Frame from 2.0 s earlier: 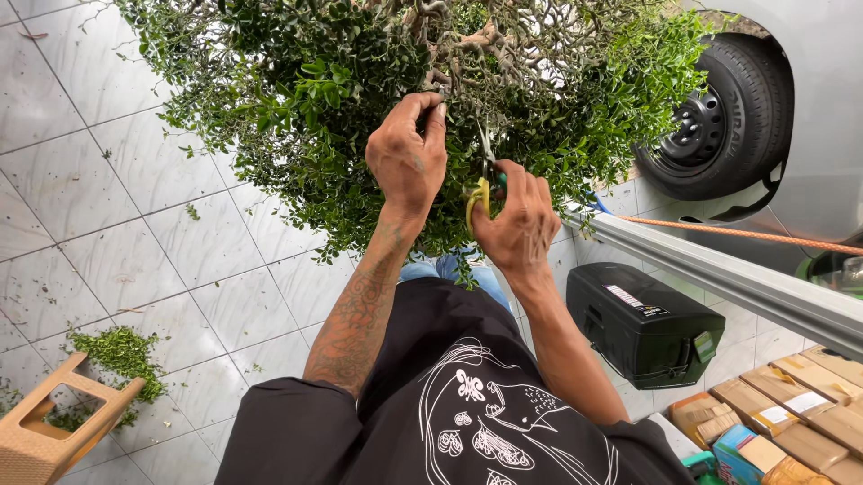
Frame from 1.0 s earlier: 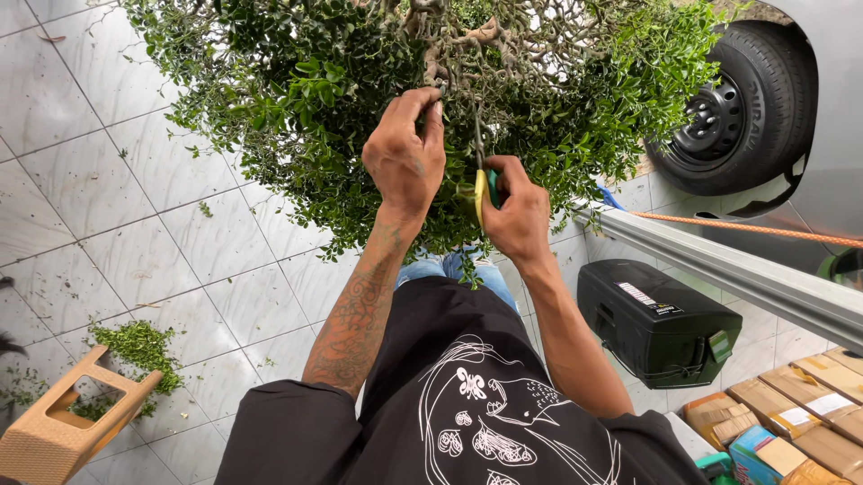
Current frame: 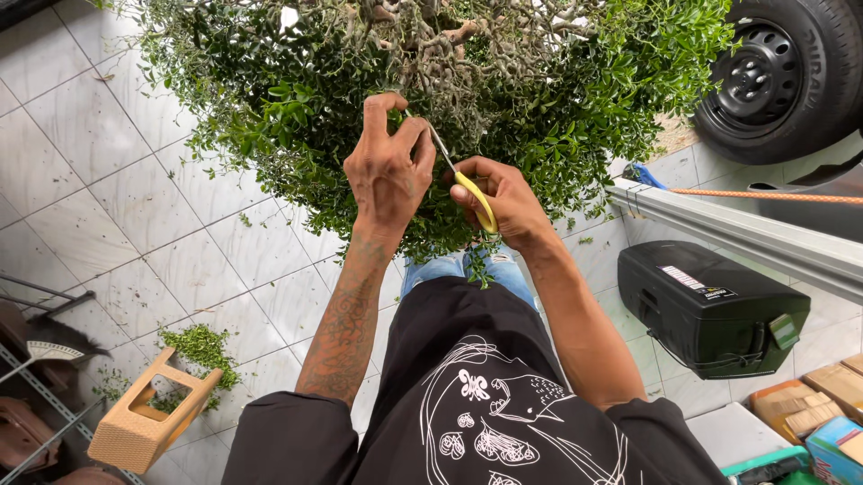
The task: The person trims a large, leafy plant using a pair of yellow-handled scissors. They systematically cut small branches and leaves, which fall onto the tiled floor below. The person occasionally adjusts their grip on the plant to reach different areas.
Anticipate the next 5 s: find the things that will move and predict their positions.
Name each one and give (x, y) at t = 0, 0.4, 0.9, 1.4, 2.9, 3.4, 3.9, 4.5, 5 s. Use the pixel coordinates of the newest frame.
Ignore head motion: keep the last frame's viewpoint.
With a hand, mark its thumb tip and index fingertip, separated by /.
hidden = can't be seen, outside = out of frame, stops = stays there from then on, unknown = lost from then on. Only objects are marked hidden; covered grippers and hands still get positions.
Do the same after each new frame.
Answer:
scissors with yellow and green handles: (461, 179) (473, 190) (475, 192) (470, 176) (450, 163) (448, 159) (458, 170) (457, 158) (456, 155)
left hand: (416, 124)/(422, 137) (419, 118)/(435, 102) (420, 113)/(420, 121) (418, 110)/(417, 106) (408, 115)/(408, 117) (408, 117)/(407, 117) (408, 120)/(408, 124) (409, 119)/(407, 98) (407, 119)/(406, 101)
right hand: (450, 191)/(451, 182) (470, 200)/(456, 195) (473, 201)/(458, 195) (469, 177)/(453, 175) (451, 173)/(456, 160) (447, 175)/(454, 148) (450, 183)/(444, 174) (468, 145)/(444, 153) (470, 138)/(443, 155)

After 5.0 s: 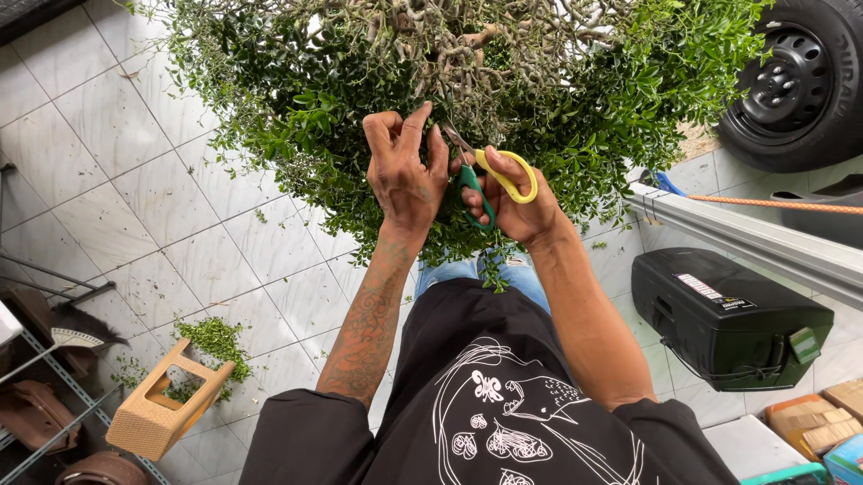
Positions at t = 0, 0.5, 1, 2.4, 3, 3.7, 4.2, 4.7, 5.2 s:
scissors with yellow and green handles: (475, 163) (488, 192) (502, 205) (505, 215) (471, 183) (465, 186) (505, 220) (509, 221) (494, 206)
left hand: (428, 128)/(427, 110) (436, 132)/(429, 105) (435, 132)/(441, 120) (457, 130)/(450, 118) (425, 125)/(430, 121) (427, 136)/(429, 138) (439, 129)/(436, 123) (445, 149)/(448, 159) (417, 131)/(420, 103)
right hand: (490, 147)/(462, 163) (501, 193)/(473, 195) (518, 206)/(488, 206) (517, 217)/(492, 219) (484, 174)/(459, 183) (461, 186)/(452, 189) (517, 221)/(490, 226) (522, 221)/(496, 225) (507, 208)/(478, 215)

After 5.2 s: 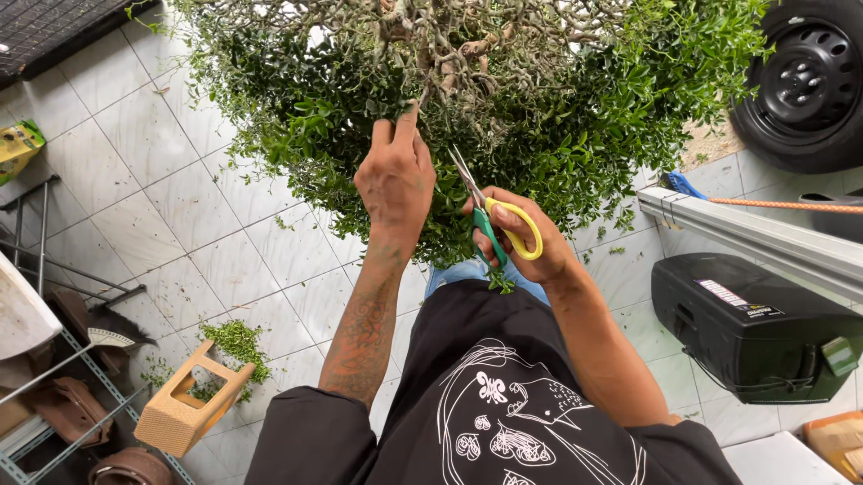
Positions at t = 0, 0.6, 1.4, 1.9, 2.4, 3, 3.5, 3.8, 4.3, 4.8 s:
scissors with yellow and green handles: (483, 205) (466, 179) (447, 168) (463, 173) (461, 176) (466, 161) (461, 162) (452, 171) (448, 164) (497, 222)
left hand: (409, 134)/(411, 107) (417, 114)/(415, 123) (414, 120)/(413, 120) (422, 123)/(420, 126) (415, 131)/(418, 130) (417, 120)/(417, 115) (414, 120)/(418, 120) (412, 120)/(416, 121) (414, 122)/(418, 123) (402, 141)/(395, 126)
right hand: (495, 206)/(469, 214) (469, 171)/(452, 183) (441, 158)/(435, 177) (462, 165)/(448, 182) (465, 166)/(444, 182) (488, 140)/(440, 162) (480, 141)/(440, 162) (462, 155)/(435, 176) (442, 159)/(435, 171) (492, 242)/(480, 222)

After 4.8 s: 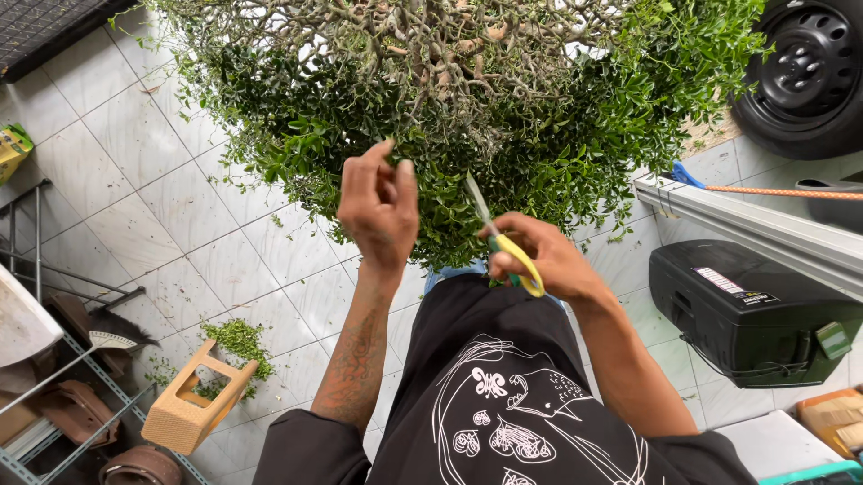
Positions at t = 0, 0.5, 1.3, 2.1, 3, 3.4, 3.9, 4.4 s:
scissors with yellow and green handles: (498, 238) (512, 237) (491, 196) (485, 188) (481, 202) (479, 197) (486, 208) (494, 205)
left hand: (401, 161)/(393, 146) (448, 159)/(458, 164) (437, 164)/(442, 169) (437, 163)/(435, 163) (429, 161)/(428, 152) (431, 155)/(430, 161) (432, 175)/(426, 184) (440, 158)/(440, 157)
right hand: (494, 261)/(481, 237) (499, 248)/(512, 219) (477, 211)/(494, 183) (487, 209)/(492, 174) (479, 228)/(487, 195) (479, 212)/(488, 181) (486, 223)/(486, 197) (489, 224)/(500, 189)

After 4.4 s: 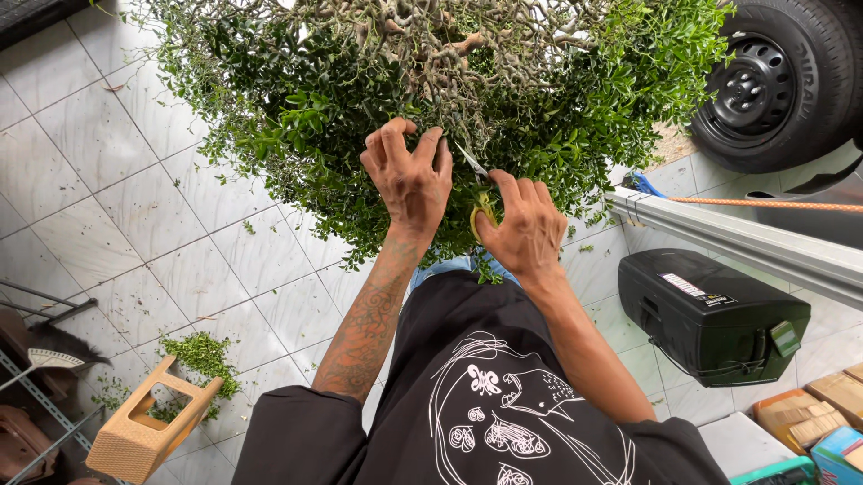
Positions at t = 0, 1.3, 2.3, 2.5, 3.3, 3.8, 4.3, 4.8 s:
scissors with yellow and green handles: (487, 189) (494, 197) (488, 192) (489, 192) (478, 186) (480, 182) (477, 173) (479, 173)
left hand: (436, 139)/(436, 138) (444, 137)/(441, 145) (453, 135)/(454, 134) (452, 135)/(451, 140) (442, 137)/(430, 149) (459, 154)/(439, 163) (450, 144)/(440, 146) (446, 141)/(440, 138)
right hand: (482, 208)/(493, 172) (489, 220)/(500, 188) (486, 212)/(497, 182) (486, 214)/(498, 183) (478, 213)/(483, 177) (479, 211)/(487, 171) (479, 193)/(485, 160) (481, 189)/(484, 164)

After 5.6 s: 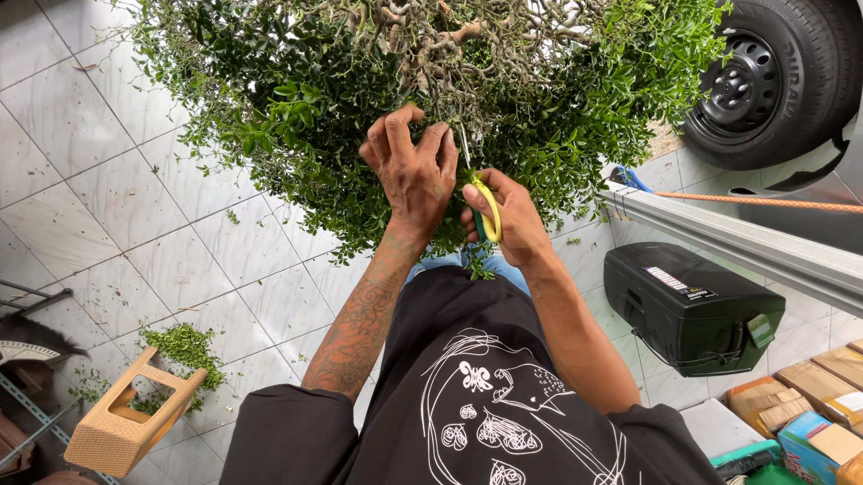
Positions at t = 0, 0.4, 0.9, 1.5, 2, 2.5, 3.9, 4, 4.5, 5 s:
scissors with yellow and green handles: (473, 181) (468, 176) (470, 176) (486, 191) (489, 191) (490, 200) (477, 194) (477, 194) (474, 194) (468, 189)
left hand: (444, 130)/(441, 133) (443, 135)/(446, 134) (443, 137)/(442, 131) (449, 139)/(436, 131) (440, 132)/(439, 133) (438, 143)/(431, 158) (439, 137)/(432, 126) (433, 135)/(429, 126) (428, 131)/(423, 139) (423, 147)/(418, 157)
right hand: (466, 188)/(465, 185) (461, 172)/(454, 177) (460, 178)/(456, 181) (485, 193)/(472, 192) (485, 197)/(477, 193) (483, 215)/(478, 199) (467, 207)/(465, 196) (467, 205)/(465, 195) (467, 205)/(462, 197) (460, 198)/(455, 192)

